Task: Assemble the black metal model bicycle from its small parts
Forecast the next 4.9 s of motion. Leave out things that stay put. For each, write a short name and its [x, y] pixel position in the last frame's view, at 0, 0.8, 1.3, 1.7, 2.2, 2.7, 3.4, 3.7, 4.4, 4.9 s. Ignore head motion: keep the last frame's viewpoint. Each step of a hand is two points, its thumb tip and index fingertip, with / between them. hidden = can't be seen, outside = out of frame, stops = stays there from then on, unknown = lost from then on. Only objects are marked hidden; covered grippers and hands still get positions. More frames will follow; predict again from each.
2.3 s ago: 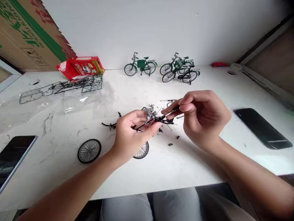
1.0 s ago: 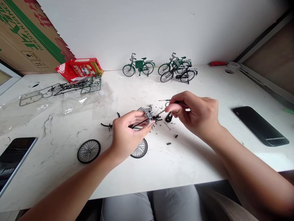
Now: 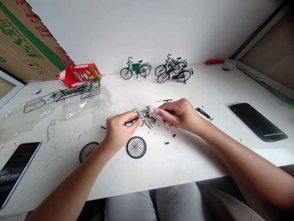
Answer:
small black screwdriver: [161, 112] [153, 117] [153, 114] [153, 111] [152, 114] [153, 114] [152, 113] [153, 114] stops
right hand: [156, 115]/[159, 120] [152, 117]/[158, 124] [154, 105]/[162, 122] [154, 112]/[156, 115] [153, 114]/[160, 121] [152, 109]/[162, 123] [153, 113]/[158, 120] [153, 110]/[161, 123] [152, 115]/[160, 122] [156, 109]/[166, 121]

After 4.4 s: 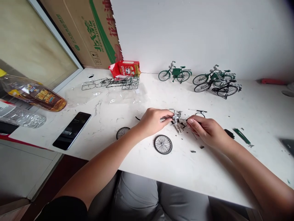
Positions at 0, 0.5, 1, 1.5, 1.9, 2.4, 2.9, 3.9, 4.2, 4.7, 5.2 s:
black model bicycle frame: [173, 117] [175, 120] [172, 115] [174, 119] [174, 120] [174, 118] [170, 114] [169, 113] [170, 115] [165, 110] [159, 107]
small black screwdriver: [188, 120] [190, 121] [189, 117] [189, 120] [187, 117] [185, 117] [182, 111] [182, 112] [181, 113] [180, 109] [181, 108]
left hand: [171, 120]/[175, 118] [173, 121]/[177, 120] [171, 120]/[173, 116] [171, 121]/[175, 119] [171, 120]/[175, 119] [172, 120]/[174, 117] [169, 115]/[172, 112] [169, 116]/[169, 112] [168, 117]/[171, 115] [166, 112]/[168, 109] [167, 112]/[161, 105]
right hand: [188, 122]/[192, 130] [194, 117]/[200, 132] [192, 121]/[185, 116] [197, 121]/[186, 120] [194, 120]/[186, 121] [196, 120]/[183, 117] [190, 115]/[182, 115] [190, 114]/[180, 112] [190, 115]/[180, 113] [184, 111]/[179, 109] [189, 112]/[181, 108]

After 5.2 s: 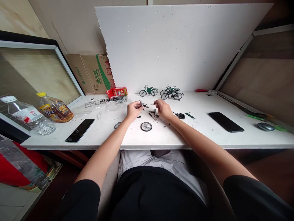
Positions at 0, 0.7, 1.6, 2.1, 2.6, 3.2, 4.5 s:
black model bicycle frame: [141, 106] [143, 108] [150, 106] [145, 108] [148, 104] [141, 111] [139, 113]
small black screwdriver: [153, 104] [150, 108] [158, 104] [155, 107] [157, 103] [151, 107] [151, 115]
right hand: [157, 105]/[153, 105] [149, 110]/[150, 109] [155, 103]/[158, 106] [153, 104]/[158, 105] [155, 103]/[158, 106] [152, 108]/[150, 111] [146, 127]/[149, 123]

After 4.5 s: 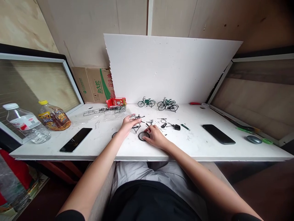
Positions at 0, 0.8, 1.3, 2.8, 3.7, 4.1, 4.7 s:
small black screwdriver: [148, 125] [149, 126] [149, 126] [165, 120] [163, 120] [169, 121] [175, 123]
spoked model bicycle wheel: [144, 136] [146, 136] [146, 136] [150, 125] [145, 119] stops
left hand: [142, 120]/[137, 115] [142, 120]/[139, 118] [141, 120]/[138, 118] [146, 126]/[144, 119] [143, 121]/[138, 117] stops
right hand: [143, 137]/[146, 134] [148, 131]/[152, 131] [142, 142]/[146, 132] [154, 124]/[161, 125] [164, 119]/[162, 126] unknown

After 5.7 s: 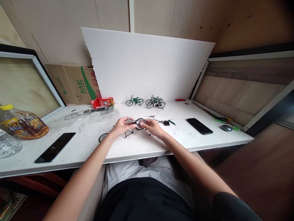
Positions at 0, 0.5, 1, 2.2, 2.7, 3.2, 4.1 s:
black model bicycle frame: [130, 128] [131, 129] [128, 132] [133, 135] [134, 135] [133, 131] [132, 129]
spoked model bicycle wheel: [141, 123] [140, 123] [136, 120] [138, 123] [138, 123] [135, 120] [129, 119]
left hand: [137, 126]/[135, 121] [139, 127]/[136, 122] [136, 121]/[134, 121] [139, 123]/[138, 124] [140, 125]/[139, 125] [137, 122]/[135, 122] [132, 120]/[131, 121]
right hand: [140, 123]/[140, 127] [138, 124]/[138, 126] [147, 114]/[145, 114] [141, 122]/[140, 118] [140, 122]/[141, 119] [146, 116]/[143, 117] [145, 125]/[144, 127]

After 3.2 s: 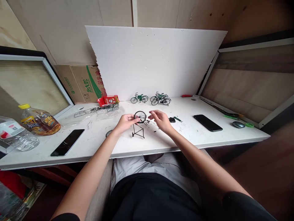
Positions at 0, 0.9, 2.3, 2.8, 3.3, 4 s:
black model bicycle frame: [138, 128] [138, 126] [143, 129] [145, 131] [144, 129] [142, 127]
spoked model bicycle wheel: [140, 117] [134, 116] [139, 118] [142, 120] [139, 118] [138, 117]
left hand: [142, 119]/[140, 119] [137, 117]/[136, 118] [143, 120]/[144, 120] [145, 123]/[147, 123] [144, 121]/[144, 121] [142, 119]/[141, 119]
right hand: [151, 113]/[148, 114] [150, 122]/[149, 124] [149, 119]/[149, 123] [151, 113]/[150, 119] [150, 115]/[152, 115] [150, 116]/[150, 115]

